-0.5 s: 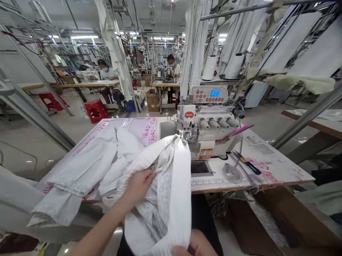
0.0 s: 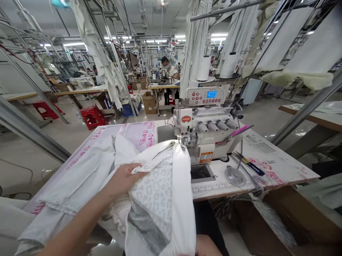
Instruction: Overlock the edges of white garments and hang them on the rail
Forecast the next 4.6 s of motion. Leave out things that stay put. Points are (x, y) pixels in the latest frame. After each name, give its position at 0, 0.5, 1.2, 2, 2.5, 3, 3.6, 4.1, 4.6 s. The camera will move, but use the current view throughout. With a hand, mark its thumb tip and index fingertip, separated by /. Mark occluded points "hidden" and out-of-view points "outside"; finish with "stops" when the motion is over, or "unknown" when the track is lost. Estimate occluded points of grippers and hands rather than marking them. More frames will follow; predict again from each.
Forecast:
white pants with elastic waistband: (136, 193) (142, 186) (136, 175) (141, 206) (139, 206) (142, 204) (137, 201) (141, 187) (136, 175)
left hand: (146, 174)/(143, 176) (146, 152)/(144, 158) (159, 148)/(155, 143) outside outside outside (152, 183)/(153, 188) (151, 155)/(150, 158) (155, 138)/(152, 136)

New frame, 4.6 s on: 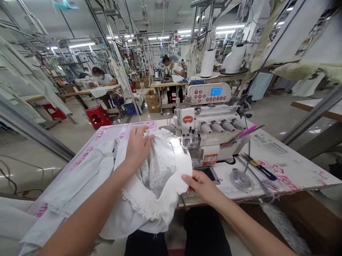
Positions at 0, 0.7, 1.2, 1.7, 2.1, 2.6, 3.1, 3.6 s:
white pants with elastic waistband: (134, 181) (141, 197) (131, 197) (133, 196) (134, 183) (131, 176) (143, 202) (134, 193)
left hand: (154, 140)/(151, 138) outside (166, 198)/(162, 190) (144, 167)/(150, 164) (148, 140)/(150, 145) (178, 188)/(179, 190) unknown
right hand: (183, 179)/(184, 187) outside outside (185, 247)/outside (184, 203)/(186, 214) (183, 177)/(185, 185) outside outside

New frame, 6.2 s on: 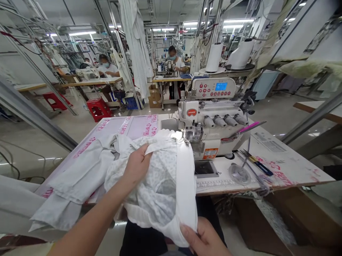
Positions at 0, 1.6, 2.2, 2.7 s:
white pants with elastic waistband: (139, 178) (139, 164) (141, 160) (145, 166)
left hand: (151, 150)/(155, 153) (175, 216)/(176, 202) (181, 173)/(182, 176) (180, 197)/(180, 209)

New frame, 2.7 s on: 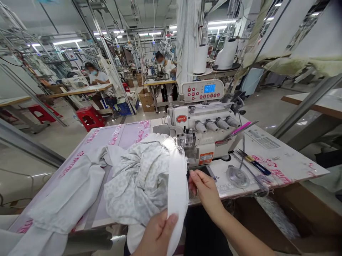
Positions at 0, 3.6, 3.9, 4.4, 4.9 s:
white pants with elastic waistband: (136, 183) (131, 192) (133, 178) (131, 168) (138, 205)
left hand: (176, 217)/(178, 230) (136, 157)/(134, 164) (137, 141)/(139, 145) (175, 191)/(175, 188) outside
right hand: (191, 174)/(191, 186) (183, 242)/outside (181, 211)/(189, 224) (181, 180)/(182, 186) (181, 212)/(184, 221)

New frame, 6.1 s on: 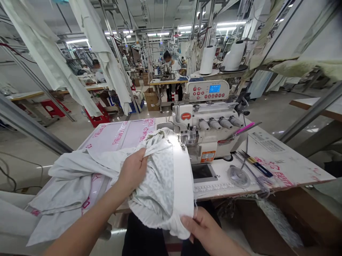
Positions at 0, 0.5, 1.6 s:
white pants with elastic waistband: (136, 178) (135, 160) (109, 161)
left hand: (147, 155)/(149, 159) (151, 132)/(152, 132) (155, 166)/(163, 156)
right hand: (182, 217)/(184, 234) (181, 173)/(184, 185) (230, 167)/(229, 166)

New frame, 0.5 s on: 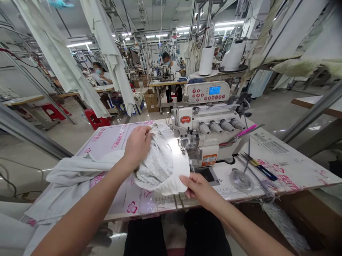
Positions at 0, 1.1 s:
white pants with elastic waistband: (134, 167) (106, 169)
left hand: (150, 137)/(151, 137) (155, 173)/(163, 161)
right hand: (182, 180)/(185, 192) (233, 173)/(232, 171)

